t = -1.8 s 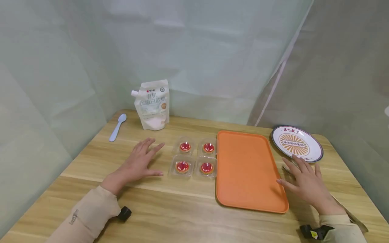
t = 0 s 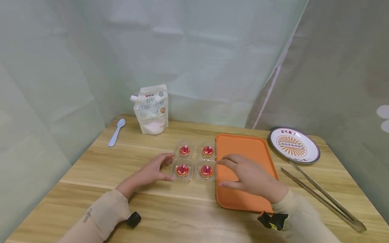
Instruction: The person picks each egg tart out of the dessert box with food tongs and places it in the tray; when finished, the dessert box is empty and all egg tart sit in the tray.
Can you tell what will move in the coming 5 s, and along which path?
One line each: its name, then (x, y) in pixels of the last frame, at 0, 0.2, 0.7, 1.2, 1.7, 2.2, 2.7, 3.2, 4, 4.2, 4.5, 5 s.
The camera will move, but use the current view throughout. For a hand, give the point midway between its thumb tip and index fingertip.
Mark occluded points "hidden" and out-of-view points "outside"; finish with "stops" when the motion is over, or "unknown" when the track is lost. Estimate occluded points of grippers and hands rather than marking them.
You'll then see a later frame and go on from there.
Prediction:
clear plastic dessert box lid: (182, 170) (182, 170) (182, 170) (182, 170) (182, 170) (180, 168) (180, 167) (182, 163) (185, 165) (185, 169) (185, 171) (183, 182)
left hand: (168, 166) (168, 167) (168, 170) (169, 170) (169, 170) (169, 170) (168, 170) (169, 168) (176, 168) (178, 170) (178, 172) (173, 181)
right hand: (212, 174) (202, 171) (186, 167) (175, 166) (170, 170) (169, 169) (168, 166) (170, 161) (181, 164) (184, 167) (186, 169) (186, 182)

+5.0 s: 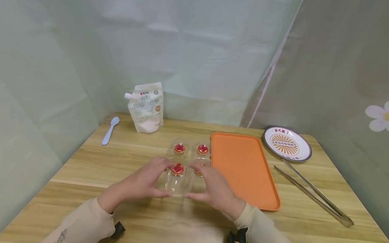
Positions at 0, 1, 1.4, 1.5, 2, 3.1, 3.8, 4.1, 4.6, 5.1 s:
clear plastic dessert box lid: (177, 180) (170, 196) (168, 195) stops
left hand: (168, 180) (158, 194) (156, 193) (155, 193) (155, 191) (171, 165) (185, 166) (186, 167) stops
right hand: (181, 181) (173, 197) (171, 197) (171, 197) (171, 196) (190, 169) (190, 165) (190, 167) stops

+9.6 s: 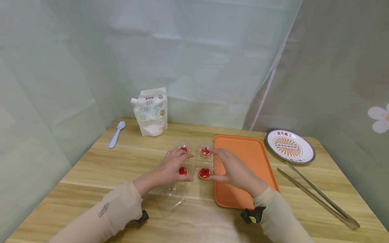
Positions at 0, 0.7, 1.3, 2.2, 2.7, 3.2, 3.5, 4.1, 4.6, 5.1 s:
clear plastic dessert box lid: (207, 165) (220, 175) (217, 175) (211, 177) (207, 179) (204, 188) (202, 192) (199, 198) stops
left hand: (187, 168) (193, 176) (197, 181) (196, 177) (196, 180) (193, 190) (191, 194) (190, 200) (190, 198) (189, 193)
right hand: (202, 164) (209, 173) (207, 173) (206, 177) (205, 180) (203, 190) (201, 195) (199, 200) (200, 199) (201, 197)

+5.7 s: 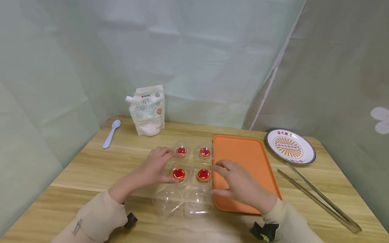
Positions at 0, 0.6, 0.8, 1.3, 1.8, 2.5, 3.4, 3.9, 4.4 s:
clear plastic dessert box lid: (181, 151) (181, 151) (181, 151) (181, 151) (179, 149) (176, 148) (176, 148) (178, 146) (181, 139)
left hand: (173, 169) (164, 150) (164, 147) (166, 147) (167, 149) stops
right hand: (204, 180) (196, 159) (191, 152) (178, 145) (171, 145) (166, 150) (167, 150) (170, 146) (177, 140)

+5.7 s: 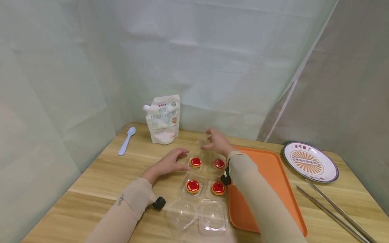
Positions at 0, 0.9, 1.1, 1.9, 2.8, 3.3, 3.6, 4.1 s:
left hand: (183, 160) (183, 160) (183, 160) (183, 159) (188, 154) (196, 154) (201, 156) (206, 161)
right hand: (197, 140) (197, 146) (196, 146) (198, 144) (205, 143) (207, 149) (210, 154) (209, 161)

